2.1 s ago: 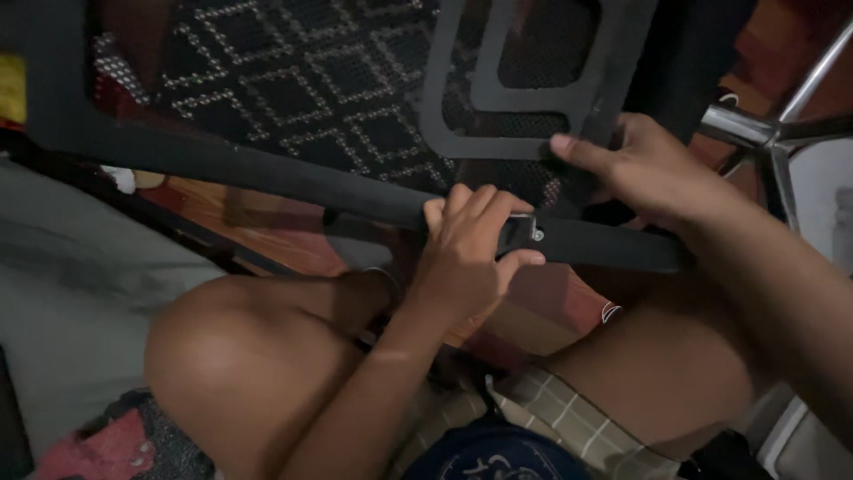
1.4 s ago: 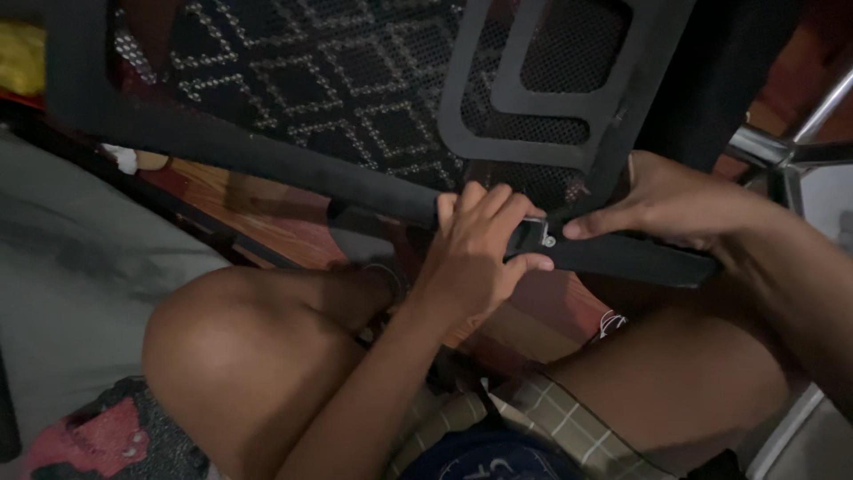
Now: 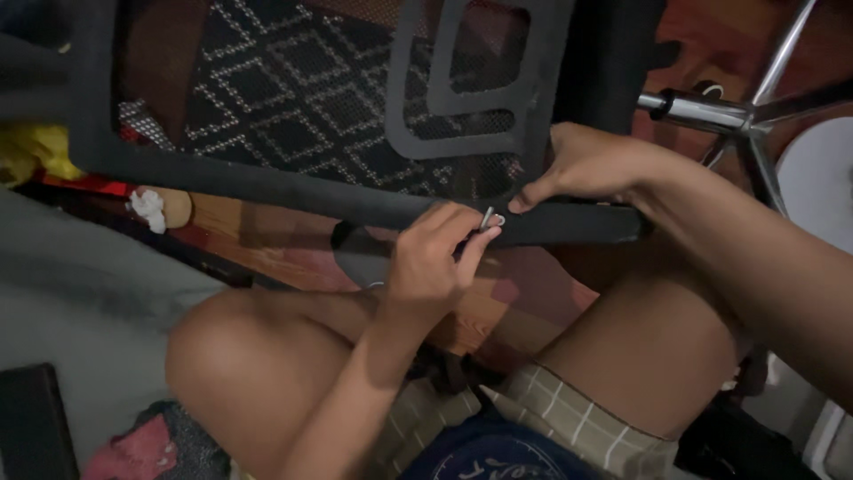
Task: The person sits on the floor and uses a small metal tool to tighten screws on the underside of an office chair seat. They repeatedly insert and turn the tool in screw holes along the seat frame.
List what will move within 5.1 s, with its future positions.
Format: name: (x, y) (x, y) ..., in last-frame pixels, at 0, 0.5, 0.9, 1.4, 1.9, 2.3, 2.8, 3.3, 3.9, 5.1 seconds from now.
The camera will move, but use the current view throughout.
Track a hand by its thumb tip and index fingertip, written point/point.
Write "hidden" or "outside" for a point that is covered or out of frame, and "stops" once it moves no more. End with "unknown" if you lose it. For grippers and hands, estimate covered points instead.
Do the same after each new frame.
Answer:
black mesh office chair: (496, 73) (496, 62) (495, 60) (497, 69) (497, 73) (499, 69) (479, 66) (491, 72) (489, 79) (493, 34)
small metal hex key: (485, 219) (505, 241) (532, 234) (537, 246) (533, 251) (534, 233) hidden hidden hidden (421, 233)
silver screw: (498, 220) (503, 222) hidden hidden hidden (569, 283) stops
left hand: (493, 228)/(484, 223) (499, 243)/(498, 230) (510, 254)/(509, 243) (517, 266)/(520, 236) (501, 247)/(517, 240) (517, 251)/(483, 256) (442, 258)/(423, 267) (408, 248)/(398, 250) (409, 258)/(404, 244) (416, 242)/(415, 243)
right hand: (515, 210)/(506, 180) (516, 205)/(507, 176) (514, 198)/(505, 175) (518, 200)/(511, 176) (513, 196)/(520, 182) (514, 204)/(511, 182) (509, 188)/(511, 155) (528, 132)/(529, 107) (527, 142)/(541, 109) (525, 144)/(529, 106)

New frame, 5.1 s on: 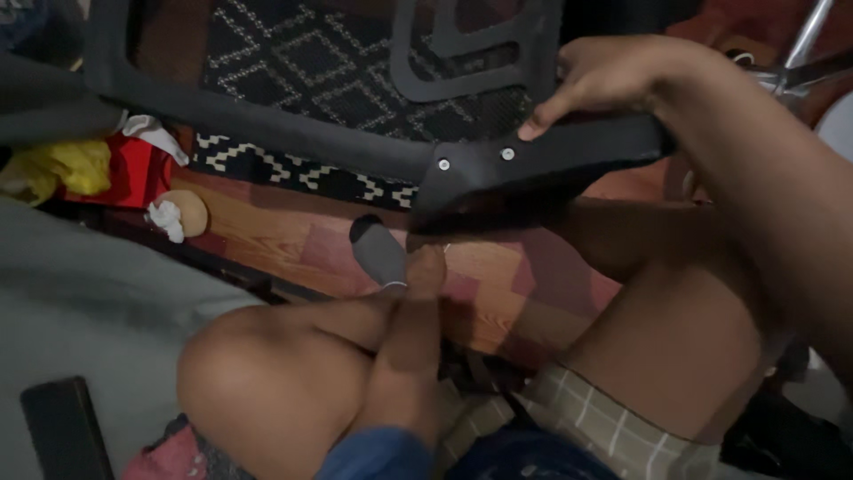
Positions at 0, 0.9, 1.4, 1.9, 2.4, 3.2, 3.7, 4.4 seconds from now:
black mesh office chair: (490, 33) (501, 15) (490, 19) (479, 21) (484, 21) (483, 18) stops
small metal hex key: (445, 247) (457, 213) (477, 159) (479, 164) (489, 173) (490, 173) (479, 166) (465, 157)
silver screw: (508, 155) (508, 155) (496, 168) (495, 168) (496, 167) (494, 166) hidden hidden
left hand: (440, 256)/(440, 257) (451, 142)/(447, 160) (457, 158)/(465, 135) (468, 163)/(477, 143) (474, 177)/(487, 160) (461, 180)/(486, 162) (499, 177)/(513, 147) (488, 156)/(485, 170)
right hand: (531, 136)/(535, 102) (516, 147)/(516, 131) (515, 146)/(513, 127) (509, 142)/(516, 118) (508, 143)/(508, 115) (503, 141)/(506, 116) (501, 143)/(514, 110) (493, 139)/(512, 119)

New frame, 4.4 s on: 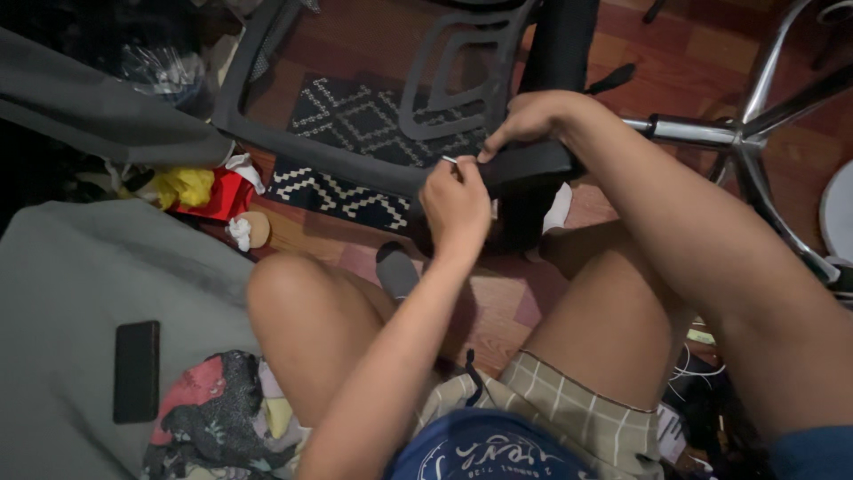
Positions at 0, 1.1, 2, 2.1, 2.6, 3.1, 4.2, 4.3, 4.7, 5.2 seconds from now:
small metal hex key: (450, 160) (489, 167) hidden hidden hidden hidden hidden hidden hidden hidden
left hand: (464, 157)/(468, 171) (485, 156)/(485, 163) (473, 183)/(459, 204) (473, 181)/(460, 191) (479, 165)/(479, 161) (469, 168)/(466, 193) (464, 187)/(467, 179) (458, 185)/(461, 179) (468, 180)/(458, 166) (469, 186)/(475, 175)

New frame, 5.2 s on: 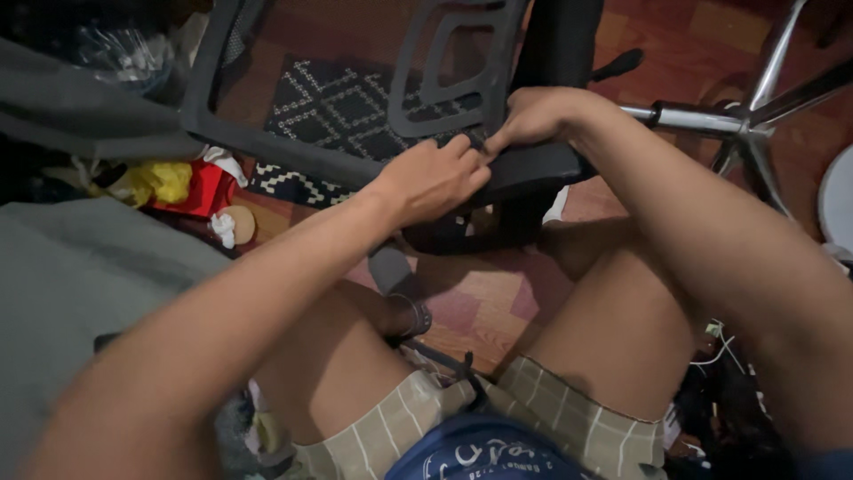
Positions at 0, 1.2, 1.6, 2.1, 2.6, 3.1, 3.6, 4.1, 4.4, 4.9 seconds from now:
left hand: (463, 184)/(469, 171) (478, 175)/(462, 172) (440, 131)/(431, 134) (471, 179)/(466, 162) (455, 189)/(476, 174) (476, 188)/(472, 180) (484, 177)/(475, 176) (482, 178)/(472, 163) (481, 171)/(475, 168) (472, 179)/(469, 162)
right hand: (488, 156)/(496, 147) (488, 161)/(498, 148) (488, 162)/(497, 151) (491, 161)/(505, 149) (490, 162)/(511, 153) (491, 157)/(511, 158) (498, 171)/(514, 163) (496, 161)/(521, 153) (498, 137)/(515, 148) (497, 142)/(520, 151)

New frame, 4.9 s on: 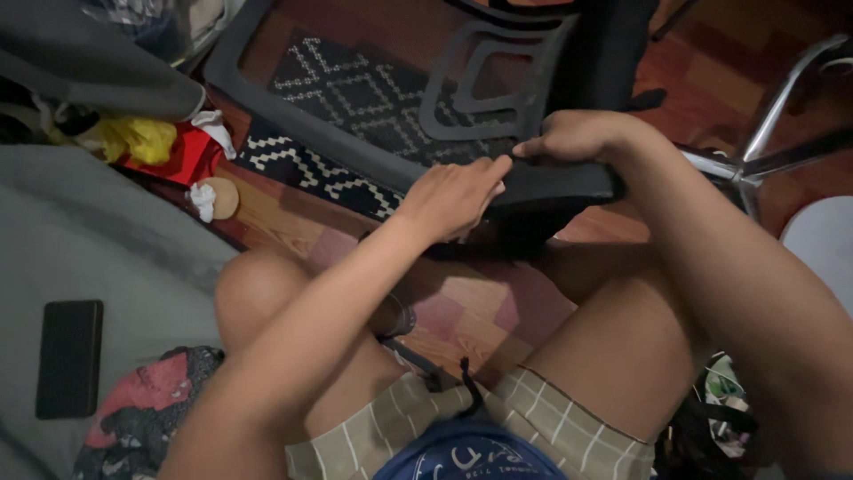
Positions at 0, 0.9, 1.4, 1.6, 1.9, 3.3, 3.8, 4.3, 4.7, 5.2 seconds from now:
silver screw: hidden (500, 184) (483, 179) (475, 176) (489, 184) (498, 185) (499, 188) (500, 187) (500, 187) (491, 182)
left hand: (500, 186)/(497, 168) (508, 186)/(491, 176) (485, 165)/(473, 172) (471, 170)/(461, 172) (483, 178)/(474, 171) (485, 182)/(479, 175) (487, 183)/(481, 174) (487, 184)/(480, 171) (486, 184)/(480, 173) (485, 176)/(477, 169)
right hand: (517, 153)/(533, 165) (520, 151)/(541, 162) (522, 155)/(544, 166) (521, 155)/(539, 162) (522, 156)/(532, 165) (516, 164)/(528, 170) (510, 182)/(524, 161) (520, 129)/(519, 128) (519, 134)/(531, 137) (525, 142)/(532, 140)

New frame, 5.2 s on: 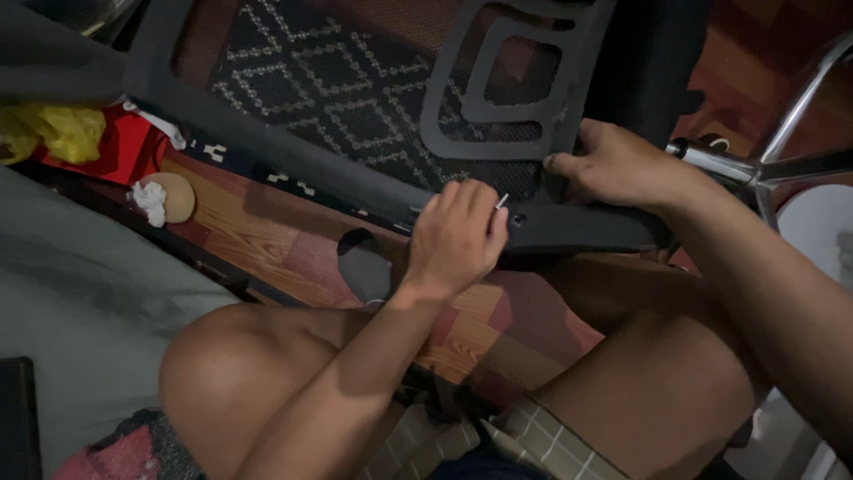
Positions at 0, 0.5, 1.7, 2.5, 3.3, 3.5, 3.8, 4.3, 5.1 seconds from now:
silver screw: (503, 201) (515, 221) (508, 201) (509, 199) (510, 196) (511, 198) (516, 215) (518, 221) (522, 229)
left hand: (506, 210)/(495, 200) (506, 223)/(498, 219) (507, 210)/(499, 206) (507, 205)/(498, 205) (510, 201)/(502, 195) (503, 204)/(491, 207) (514, 216)/(498, 218) (523, 225)/(510, 217) (518, 229)/(507, 209)
right hand: (550, 160)/(554, 151) (554, 157)/(554, 148) (543, 166)/(558, 160) (530, 219)/(562, 150) (531, 212)/(567, 148) (533, 215)/(569, 149) (528, 215)/(572, 152) (533, 216)/(567, 146) (530, 219)/(564, 151)

